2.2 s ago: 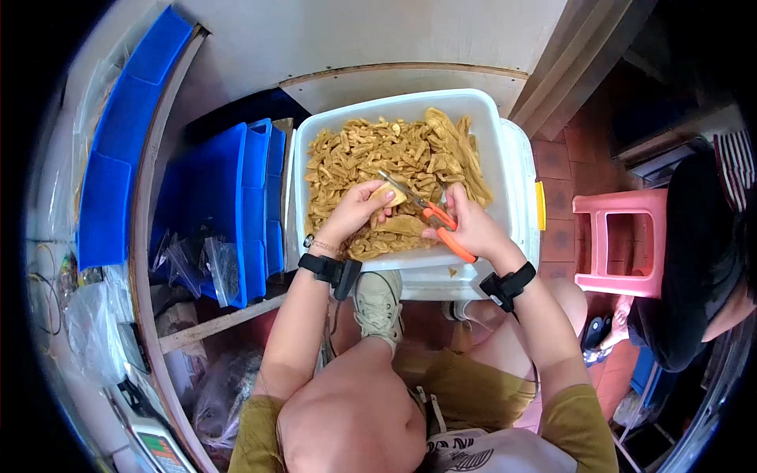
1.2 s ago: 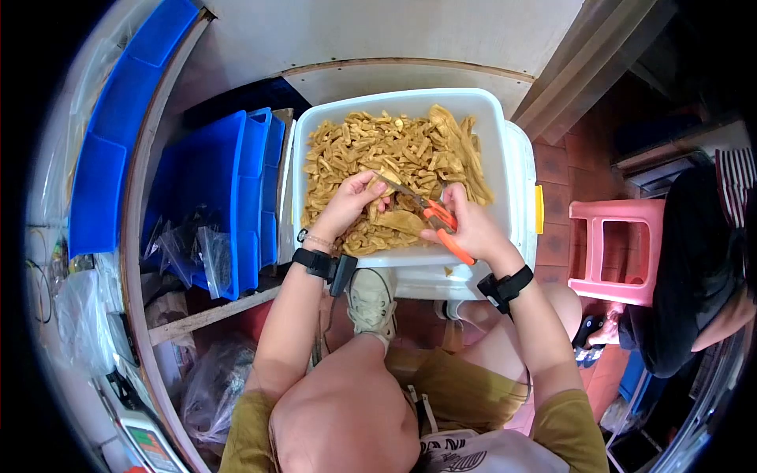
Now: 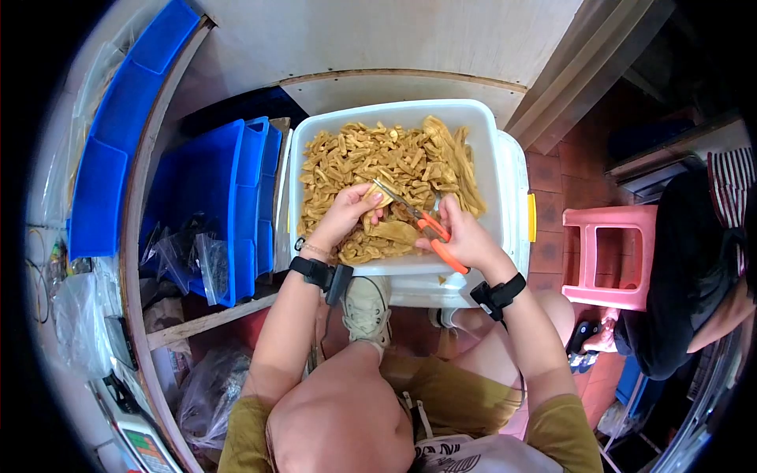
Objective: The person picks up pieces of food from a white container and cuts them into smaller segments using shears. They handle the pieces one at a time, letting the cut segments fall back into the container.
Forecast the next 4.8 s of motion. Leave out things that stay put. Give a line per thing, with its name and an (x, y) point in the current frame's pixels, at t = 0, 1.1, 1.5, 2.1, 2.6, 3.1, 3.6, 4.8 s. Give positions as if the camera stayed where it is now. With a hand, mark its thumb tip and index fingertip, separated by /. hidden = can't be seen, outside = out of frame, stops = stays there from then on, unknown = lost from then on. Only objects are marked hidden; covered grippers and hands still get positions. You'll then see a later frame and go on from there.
orange-handled shears: (423, 220) (441, 199) (436, 194) (444, 205) (445, 202) (445, 201) (443, 201) (429, 227)
left hand: (381, 191)/(388, 197) (348, 175)/(364, 171) (371, 180)/(374, 167) (363, 192)/(373, 184) (371, 184)/(377, 172) (377, 188)/(379, 176) (378, 199)/(385, 192) (368, 195)/(375, 188)
right hand: (418, 243)/(444, 214) (429, 211)/(459, 196) (427, 209)/(458, 193) (431, 215)/(464, 192) (435, 214)/(466, 191) (435, 212)/(465, 195) (435, 213)/(462, 195) (422, 256)/(442, 215)

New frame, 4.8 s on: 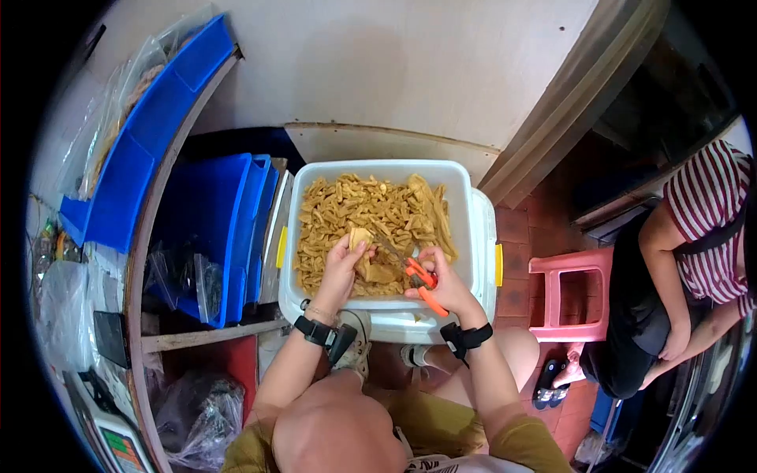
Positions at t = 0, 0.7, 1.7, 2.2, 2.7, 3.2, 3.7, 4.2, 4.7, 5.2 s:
orange-handled shears: (412, 267) (407, 272) (426, 272) (421, 271) (413, 273) (425, 269) (421, 276) (417, 278) stops
long tan food strip: (361, 247) (363, 249) (396, 245) (380, 242) (368, 255) (363, 239) (373, 243) (366, 238) (383, 249) (383, 252)
left hand: (363, 237)/(368, 232) (370, 242)/(375, 242) (398, 246)/(399, 249) (386, 244)/(390, 245) (376, 252)/(376, 245) (362, 235)/(364, 230) (374, 241)/(376, 236) (365, 234)/(367, 229) (383, 246)/(384, 247) (388, 248)/(384, 247)
right hand: (404, 292)/(422, 258) (400, 290)/(425, 263) (417, 291)/(448, 268) (412, 289)/(442, 269) (408, 291)/(438, 268) (418, 291)/(449, 265) (414, 299)/(443, 269) (408, 296)/(436, 270) (403, 302)/(432, 277) (401, 298)/(434, 277)

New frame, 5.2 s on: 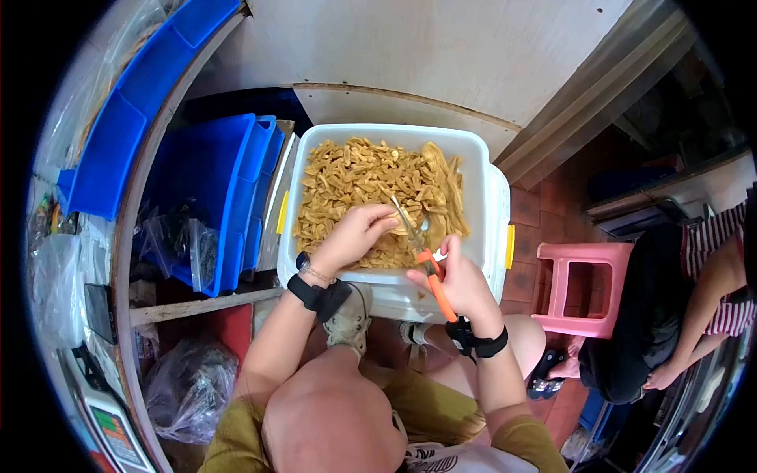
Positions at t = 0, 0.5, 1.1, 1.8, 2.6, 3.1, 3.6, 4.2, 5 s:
long tan food strip: (392, 223) (388, 219) (376, 212) (370, 202) (381, 229) (373, 235) (370, 219) (375, 209) (369, 211)
left hand: (397, 219)/(393, 217) (389, 209)/(388, 213) (375, 211)/(372, 209) (366, 199)/(365, 199) (383, 224)/(380, 223) (378, 225)/(376, 227) (375, 215)/(375, 212) (373, 211)/(373, 199) (372, 216)/(371, 202)

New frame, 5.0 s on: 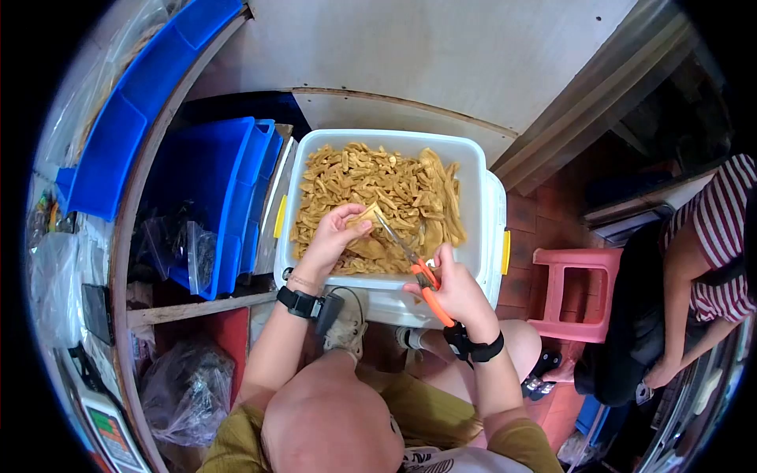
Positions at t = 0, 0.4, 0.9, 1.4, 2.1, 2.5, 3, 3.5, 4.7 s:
orange-handled shears: (419, 267) (417, 273) (417, 272) (417, 260) (430, 245) (422, 260) (407, 260) (412, 259) (433, 266)
long tan food strip: (367, 216) (370, 234) (374, 237) (373, 238) (365, 221) (365, 216) (366, 225) (363, 227) (390, 225)
left hand: (370, 221)/(369, 207) (375, 236)/(378, 222) (378, 240)/(383, 229) (374, 237)/(378, 226) (366, 228)/(367, 210) (360, 221)/(361, 203) (358, 231)/(362, 216) (362, 230)/(365, 218) (393, 228)/(391, 210)
right hand: (406, 286)/(439, 263) (403, 293)/(436, 270) (404, 291)/(437, 265) (407, 276)/(442, 258) (422, 267)/(457, 251) (412, 283)/(443, 265) (405, 277)/(429, 263) (407, 282)/(436, 269) (420, 278)/(438, 263)

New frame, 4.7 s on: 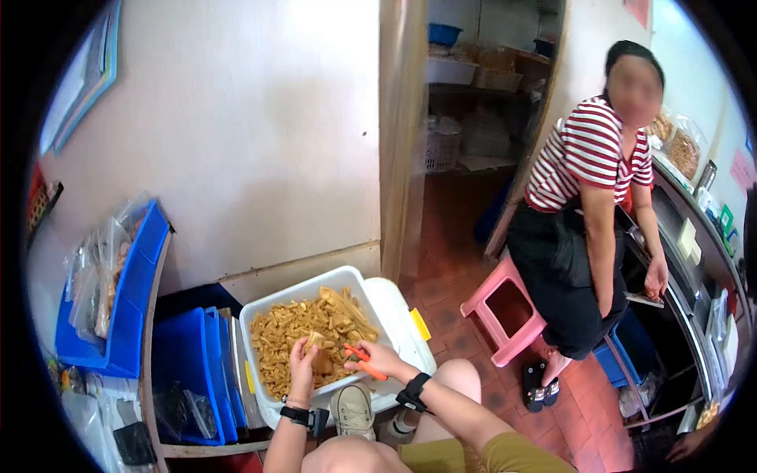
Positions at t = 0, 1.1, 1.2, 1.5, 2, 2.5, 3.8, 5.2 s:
orange-handled shears: (352, 355) (352, 353) (351, 355) (352, 357) (347, 331) (340, 338) (341, 342) (349, 343)
long tan food strip: (313, 343) (307, 343) (310, 345) (311, 344) (306, 317) (305, 322) (306, 339) (311, 327)
left hand: (315, 344)/(310, 334) (308, 348)/(304, 338) (308, 349)/(305, 338) (312, 348)/(310, 337) (308, 315)/(307, 306) (308, 320)/(308, 314) (315, 338)/(311, 331) (312, 328)/(311, 321)
right hand: (346, 364)/(358, 353) (357, 366)/(371, 350) (355, 371)/(372, 355) (352, 375)/(374, 360) (341, 344)/(364, 341) (336, 353)/(357, 347) (338, 357)/(365, 348) (345, 359)/(367, 346)

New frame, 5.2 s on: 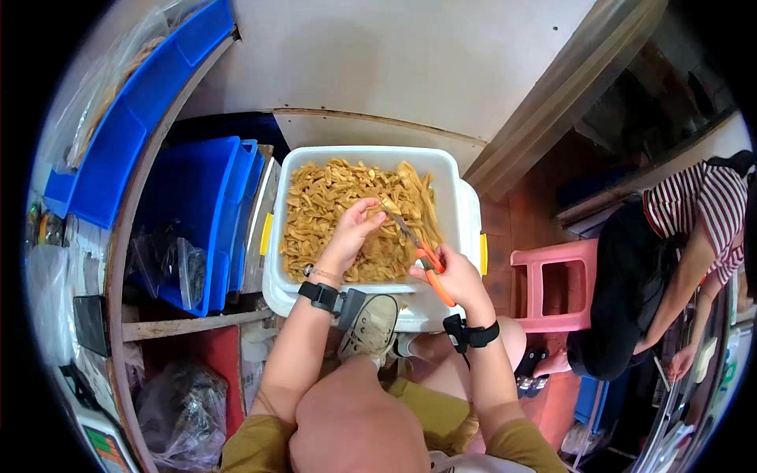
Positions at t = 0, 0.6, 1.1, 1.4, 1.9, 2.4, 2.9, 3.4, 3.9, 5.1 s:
orange-handled shears: (421, 251) (414, 249) (416, 251) (417, 251) (415, 257) (424, 257) (425, 254) (423, 256) (417, 260) (434, 281)
long tan food strip: (381, 209) (373, 208) (382, 221) (384, 222) (381, 227) (387, 225) (387, 218) stops
left hand: (384, 212)/(382, 201) (383, 212)/(374, 192) (391, 225)/(382, 208) (390, 220)/(389, 213) (391, 225)/(393, 219) (395, 222)/(396, 214) (394, 217)/(394, 209) (390, 214)/(389, 206) (390, 223)/(389, 217) (384, 219)/(380, 210)
right hand: (410, 270)/(439, 264) (405, 269)/(437, 267) (403, 268)/(434, 270) (408, 272)/(438, 274) (404, 272)/(429, 280) (416, 270)/(436, 283) (418, 267)/(431, 279) (414, 271)/(437, 281) (406, 273)/(431, 283) (423, 288)/(425, 283)

